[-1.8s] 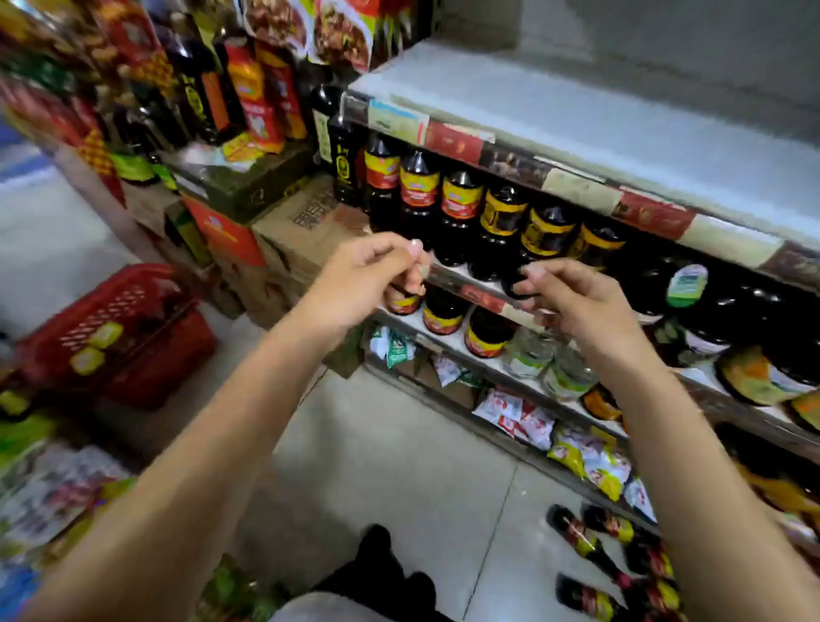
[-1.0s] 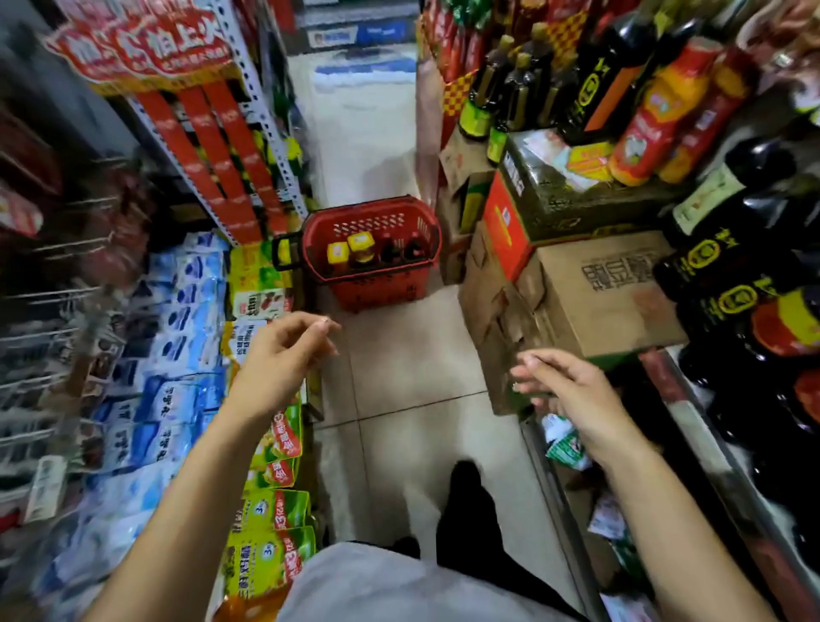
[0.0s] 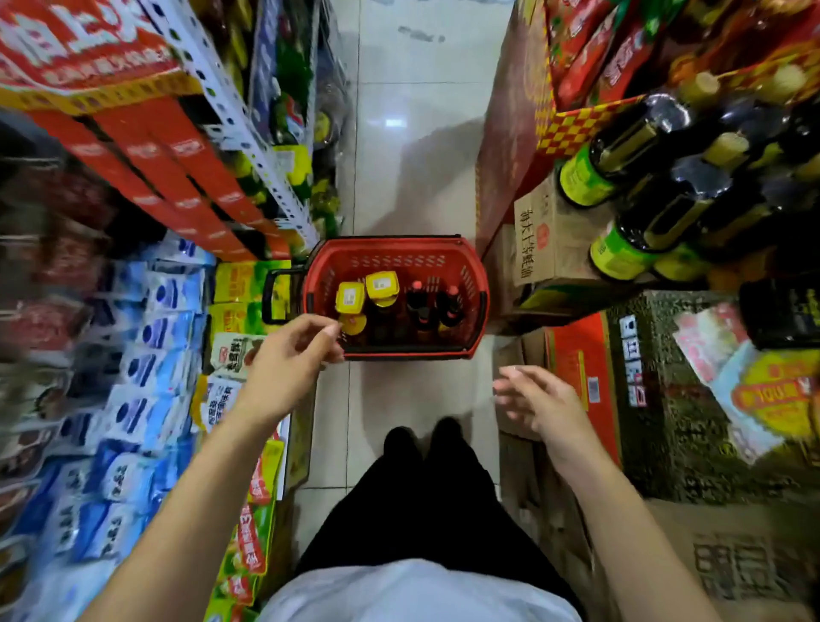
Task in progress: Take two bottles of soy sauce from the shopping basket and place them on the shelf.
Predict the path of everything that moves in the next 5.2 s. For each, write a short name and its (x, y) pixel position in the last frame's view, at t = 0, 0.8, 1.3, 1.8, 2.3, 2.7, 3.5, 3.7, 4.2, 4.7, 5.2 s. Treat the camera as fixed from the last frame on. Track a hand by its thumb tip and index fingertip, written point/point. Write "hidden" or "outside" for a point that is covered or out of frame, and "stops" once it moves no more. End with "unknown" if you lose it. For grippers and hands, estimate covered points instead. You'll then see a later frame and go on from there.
soy sauce bottle with yellow label: hidden (424, 306) (423, 318) (414, 283) (468, 208) (731, 581) hidden hidden hidden hidden hidden
soy sauce bottle with yellow label: hidden (450, 303) (448, 313) (463, 285) (539, 263) outside hidden hidden hidden hidden hidden
left hand: (333, 325)/(345, 333) (429, 322)/(420, 305) (430, 322)/(431, 310) (421, 290)/(421, 273) (485, 217)/(490, 188) outside unknown
right hand: (509, 369)/(499, 375) (443, 312)/(458, 305) (441, 311)/(448, 306) (458, 293)/(468, 280) (542, 269)/(569, 244) outside unknown

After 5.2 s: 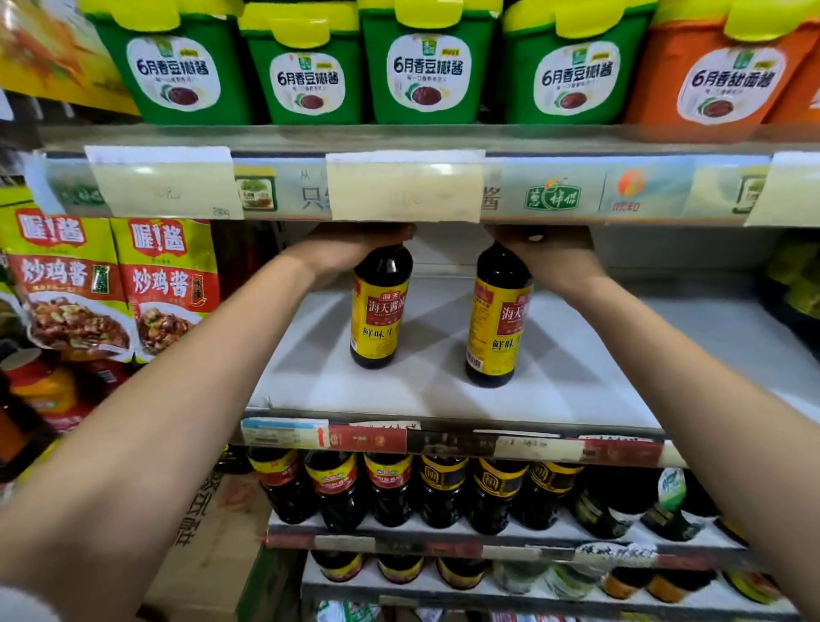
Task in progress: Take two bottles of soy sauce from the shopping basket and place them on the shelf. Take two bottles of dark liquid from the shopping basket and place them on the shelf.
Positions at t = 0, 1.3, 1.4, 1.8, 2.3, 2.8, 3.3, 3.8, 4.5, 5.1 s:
soy sauce bottle with yellow label: (381, 298) (344, 287) (338, 284) (320, 263) (322, 247) (324, 235) (336, 235) (344, 234) (342, 244) (342, 244)
soy sauce bottle with yellow label: (500, 308) (419, 285) (405, 281) (385, 266) (369, 247) (368, 239) (383, 238) (391, 237) (381, 241) hidden
left hand: (416, 232)/(412, 220) (357, 337)/(336, 290) (351, 331)/(331, 287) (333, 309)/(308, 276) (329, 296)/(307, 267) (330, 290)/(305, 262) (341, 289)/(317, 261) (347, 283)/(325, 259) (323, 303)/(312, 288) outside
right hand: (483, 217)/(505, 187) (392, 333)/(426, 295) (377, 324)/(413, 287) (367, 318)/(396, 278) (352, 297)/(382, 266) (354, 288)/(380, 258) (371, 285)/(395, 257) (380, 281)/(406, 252) (379, 289)/(401, 276) outside/(196, 615)

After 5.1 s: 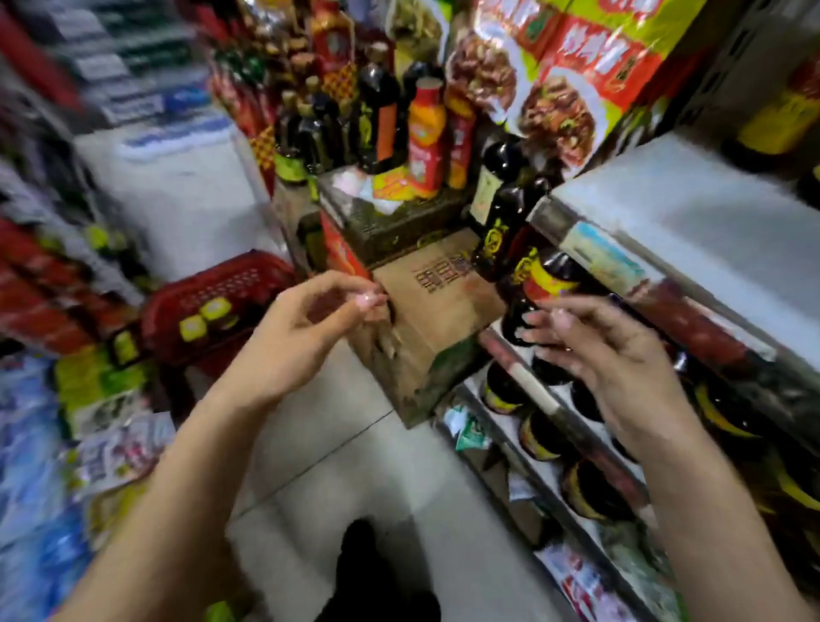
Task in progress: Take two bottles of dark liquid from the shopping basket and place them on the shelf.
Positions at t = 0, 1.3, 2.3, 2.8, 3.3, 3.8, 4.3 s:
dark bottle with orange cap and maroon label: hidden (163, 214) (251, 306) (236, 281) (181, 174) (208, 173) (322, 255)
dark bottle with orange cap and maroon label: hidden (196, 225) (264, 286) (253, 258) (207, 139) (225, 154) (232, 358)
left hand: (380, 298)/(388, 295) (122, 240)/(129, 240) (256, 306)/(249, 304) (243, 282)/(236, 279) (188, 173)/(184, 169) (200, 147)/(215, 151) (307, 214)/(325, 221)
right hand: (558, 326)/(536, 314) (228, 238)/(226, 235) (266, 297)/(274, 294) (257, 272)/(263, 268) (220, 166)/(227, 158) (267, 205)/(269, 191) (251, 450)/(347, 470)

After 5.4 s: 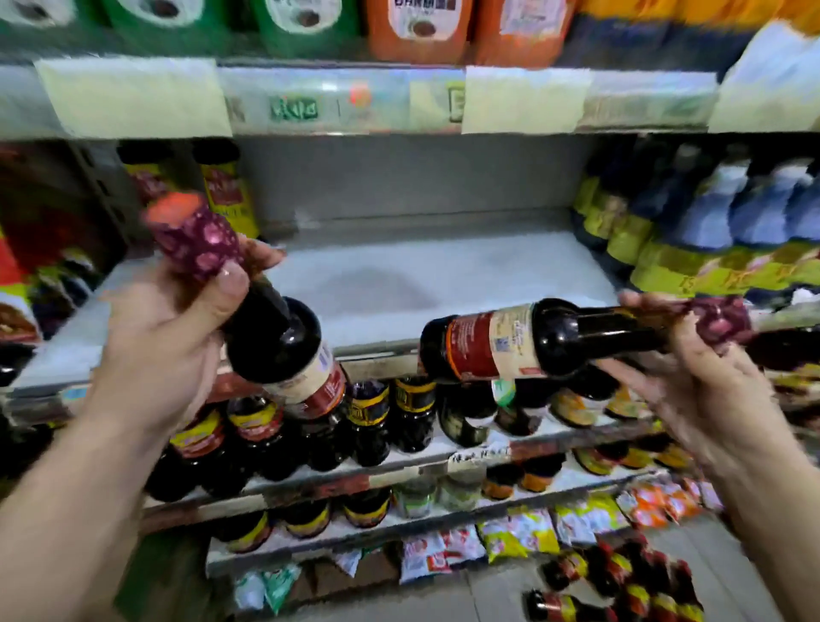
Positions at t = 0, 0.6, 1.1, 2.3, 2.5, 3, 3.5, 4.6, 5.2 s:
dark bottle with orange cap and maroon label: (272, 336) (315, 245) (315, 248) (315, 228) (311, 214) (296, 201) (295, 203) (292, 206) hidden
dark bottle with orange cap and maroon label: (553, 339) (424, 228) (399, 239) (373, 227) (361, 214) (344, 201) (343, 203) (343, 204) hidden
left hand: (237, 270)/(258, 255) (318, 185)/(311, 171) (318, 184)/(323, 174) (339, 281)/(307, 246) (333, 263)/(302, 234) (315, 240)/(284, 220) (314, 238)/(282, 220) (272, 265)/(268, 268) outside
right hand: (693, 333)/(647, 305) (436, 159)/(440, 151) (375, 167)/(384, 156) (360, 279)/(380, 238) (346, 261)/(369, 226) (332, 242)/(351, 215) (332, 237)/(352, 214) (344, 233)/(356, 222) (63, 589)/(41, 607)

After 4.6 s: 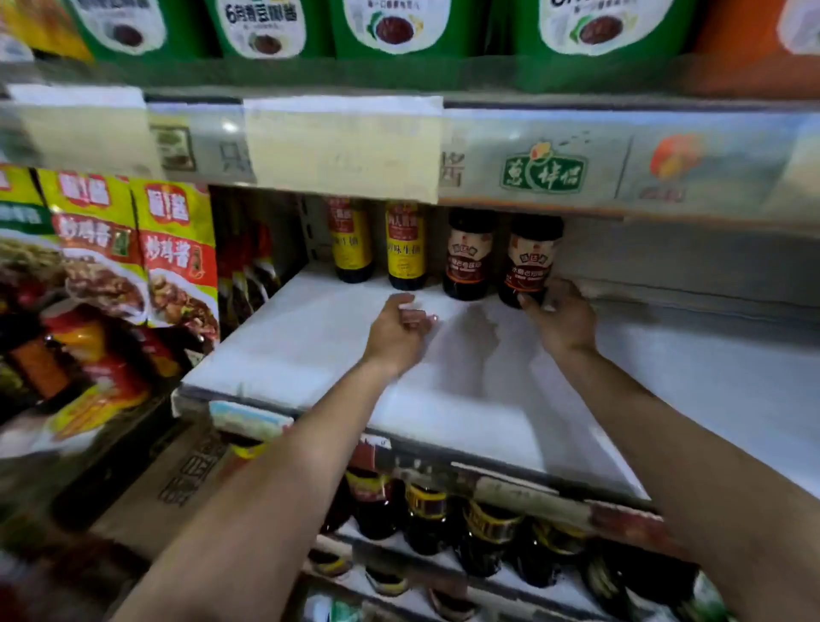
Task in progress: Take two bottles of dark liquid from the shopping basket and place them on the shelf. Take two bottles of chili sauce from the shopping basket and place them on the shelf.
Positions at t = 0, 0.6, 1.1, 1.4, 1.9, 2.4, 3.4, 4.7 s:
left hand: (430, 314)/(425, 317) outside unknown
right hand: (521, 293)/(539, 280) outside outside outside outside outside outside outside

